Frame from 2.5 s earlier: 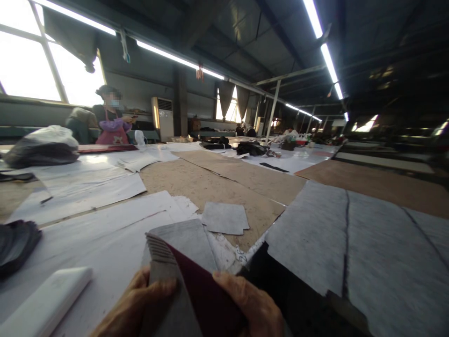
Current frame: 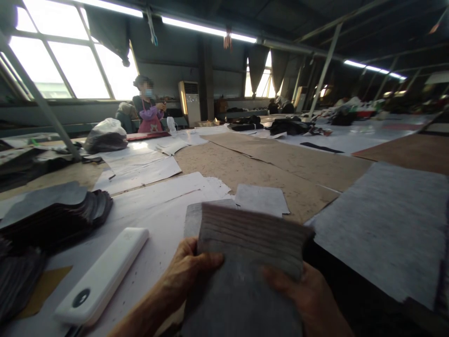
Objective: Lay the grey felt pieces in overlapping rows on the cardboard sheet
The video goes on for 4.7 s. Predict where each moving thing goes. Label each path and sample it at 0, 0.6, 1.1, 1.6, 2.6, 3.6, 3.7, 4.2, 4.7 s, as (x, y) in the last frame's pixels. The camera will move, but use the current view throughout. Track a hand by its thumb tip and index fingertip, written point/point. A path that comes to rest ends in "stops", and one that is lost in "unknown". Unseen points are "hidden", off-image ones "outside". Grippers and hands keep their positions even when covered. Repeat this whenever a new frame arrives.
stack of grey felt pieces: (247, 276) (248, 269) (248, 269) (251, 274) (235, 257) (231, 251) (236, 247) (239, 251) (234, 249)
left hand: (225, 256)/(226, 250) (225, 263)/(226, 256) (227, 267)/(228, 261) (227, 271)/(229, 263) (217, 246)/(217, 242) (223, 246)/(225, 245) (223, 246)/(223, 246) (225, 250)/(218, 257) (223, 249)/(224, 237)
right hand: (267, 260)/(260, 261) (269, 269)/(262, 265) (273, 268)/(265, 264) (274, 269)/(267, 272) (268, 260)/(254, 240) unknown

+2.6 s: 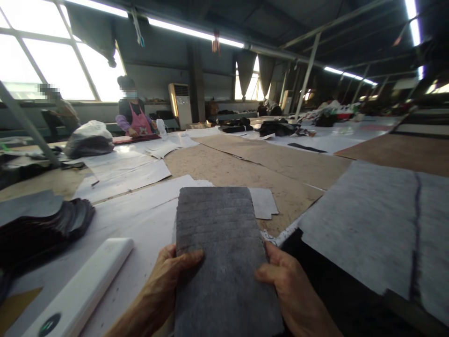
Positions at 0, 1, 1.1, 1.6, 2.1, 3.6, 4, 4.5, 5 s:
stack of grey felt pieces: (223, 264) (219, 259) (224, 254) (227, 258) (223, 256) (225, 255) (226, 260) (223, 262) (224, 265)
left hand: (205, 254)/(205, 249) (210, 254)/(213, 252) (210, 254)/(212, 253) (213, 258)/(205, 266) (211, 258)/(212, 244) (211, 260)/(213, 249) (212, 263)/(213, 248) (209, 260)/(209, 251) (208, 261)/(209, 250)

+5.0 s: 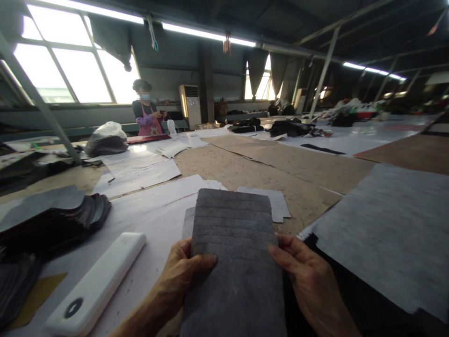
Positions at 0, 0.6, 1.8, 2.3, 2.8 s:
stack of grey felt pieces: (234, 264) (234, 262) (232, 265) (239, 251) (243, 258)
left hand: (218, 259)/(219, 249) (218, 258)/(218, 246) (215, 257)/(217, 245) (218, 260)/(224, 243) (217, 246)/(219, 237)
right hand: (269, 243)/(268, 239) (268, 247)/(270, 259) (267, 245)/(277, 219) unknown

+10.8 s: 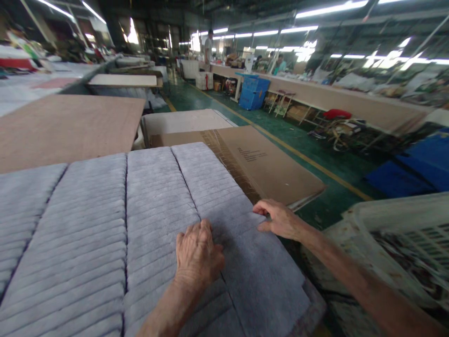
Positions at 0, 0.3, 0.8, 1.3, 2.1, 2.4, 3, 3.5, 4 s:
stack of grey felt pieces: (260, 268) (260, 270) (261, 269) (262, 269) (248, 267) (251, 266) (253, 261) (254, 263) (256, 259)
left hand: (215, 245)/(212, 234) (216, 241)/(213, 246) (212, 239)/(216, 248) (213, 240)/(216, 247) (197, 243)/(201, 225) (207, 226)/(211, 221) (207, 226)/(204, 215) (209, 229)/(209, 223) (207, 225)/(208, 226)
right hand: (263, 226)/(255, 214) (261, 223)/(270, 228) (262, 224)/(273, 227) (262, 225)/(271, 226) (227, 251)/(224, 222) (228, 249)/(224, 222) (251, 214)/(247, 207) (250, 215)/(258, 216) (257, 217)/(262, 223)

